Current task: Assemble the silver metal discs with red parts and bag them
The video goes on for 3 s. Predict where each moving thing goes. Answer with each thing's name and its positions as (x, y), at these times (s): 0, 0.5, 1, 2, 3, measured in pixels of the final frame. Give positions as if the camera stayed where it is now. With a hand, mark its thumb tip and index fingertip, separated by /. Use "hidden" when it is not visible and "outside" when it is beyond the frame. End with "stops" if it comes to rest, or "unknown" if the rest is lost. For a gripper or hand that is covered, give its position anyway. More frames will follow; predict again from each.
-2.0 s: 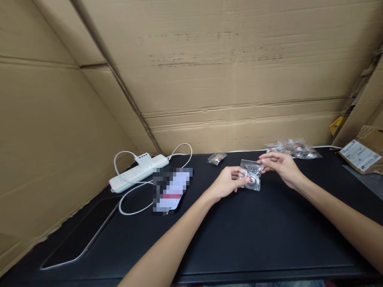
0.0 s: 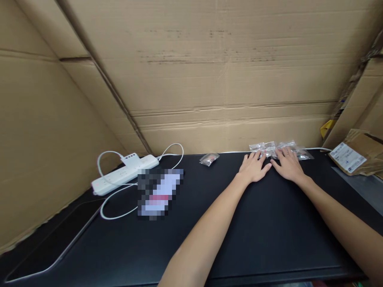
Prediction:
small clear bag of red parts: (209, 159) (209, 159) (209, 160) (246, 164) (245, 169)
left hand: (271, 164)/(267, 154) (260, 163)/(258, 154) (208, 160)/(202, 161) (249, 170)/(246, 161) (245, 166)/(245, 169)
right hand: (272, 159)/(276, 150) (272, 159)/(277, 147) (255, 169)/(255, 156) (245, 176)/(246, 168) (251, 164)/(252, 159)

